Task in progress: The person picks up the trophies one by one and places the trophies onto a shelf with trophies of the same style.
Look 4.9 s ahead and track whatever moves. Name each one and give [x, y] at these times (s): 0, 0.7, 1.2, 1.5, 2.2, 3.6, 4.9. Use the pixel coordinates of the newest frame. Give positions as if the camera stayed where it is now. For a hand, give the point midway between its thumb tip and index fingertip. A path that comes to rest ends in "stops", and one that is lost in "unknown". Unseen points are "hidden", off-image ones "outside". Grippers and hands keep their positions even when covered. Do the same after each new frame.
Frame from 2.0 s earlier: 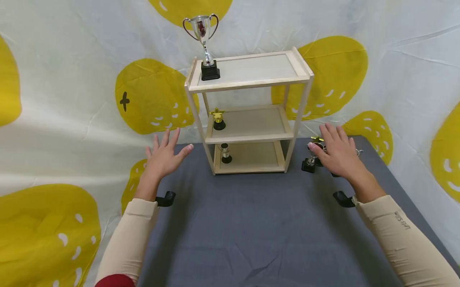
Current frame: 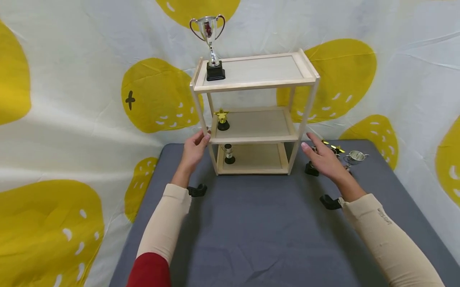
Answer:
right hand: [310, 138] [321, 140] [329, 142] [336, 144] [352, 145] [360, 154] [370, 156]

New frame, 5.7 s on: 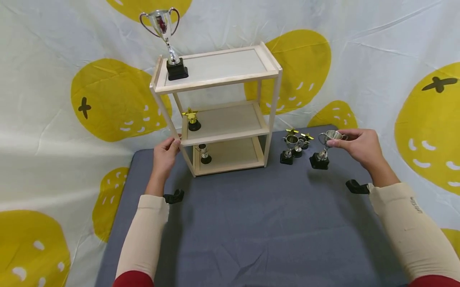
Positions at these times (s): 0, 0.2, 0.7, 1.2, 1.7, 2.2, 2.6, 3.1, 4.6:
silver cup trophy with black base: [325, 149] [324, 147] [318, 145] [312, 143] [306, 141] [301, 135] [295, 131] [289, 126] [269, 94]
right hand: [339, 138] [338, 136] [333, 134] [325, 132] [317, 129] [312, 122] [308, 117] [301, 110] [278, 72]

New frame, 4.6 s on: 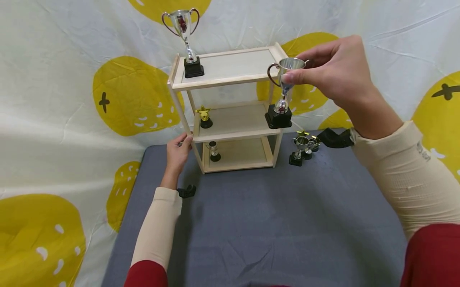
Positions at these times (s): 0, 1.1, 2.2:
silver cup trophy with black base: [285, 93] [268, 76] [257, 57]
right hand: [295, 71] [276, 47] [262, 26]

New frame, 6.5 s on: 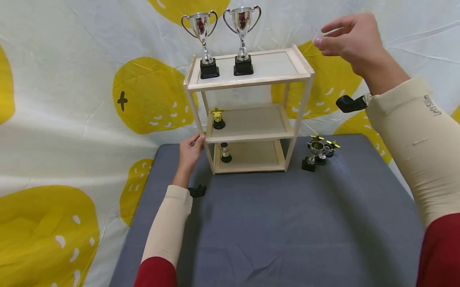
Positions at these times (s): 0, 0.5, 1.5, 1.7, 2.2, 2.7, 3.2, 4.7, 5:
right hand: [323, 37] [348, 76] [342, 133] [334, 139] [323, 146] [322, 146] [322, 146] [324, 140] [325, 139]

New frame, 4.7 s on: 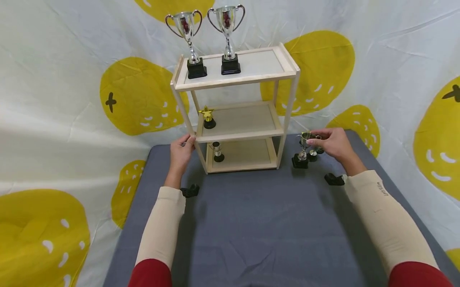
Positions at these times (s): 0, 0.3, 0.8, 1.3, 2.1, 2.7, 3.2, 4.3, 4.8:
silver cup trophy with black base: [303, 150] [304, 150] [302, 150] [300, 149] [296, 145] [291, 136] [284, 128] [274, 111] [273, 100]
right hand: [313, 137] [314, 136] [314, 135] [312, 134] [307, 127] [300, 116] [294, 104] [283, 81] [283, 68]

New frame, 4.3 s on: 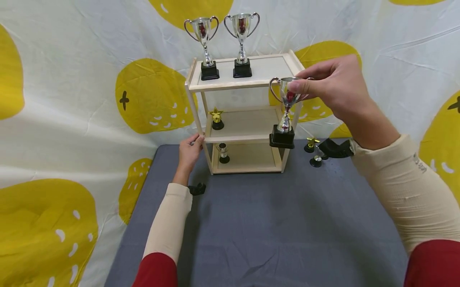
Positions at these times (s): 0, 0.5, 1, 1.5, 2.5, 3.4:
silver cup trophy with black base: [286, 113] [286, 102] [286, 90] [287, 77] [284, 57] [282, 47]
right hand: [295, 85] [296, 73] [299, 55] [300, 41] [296, 20] [290, 16]

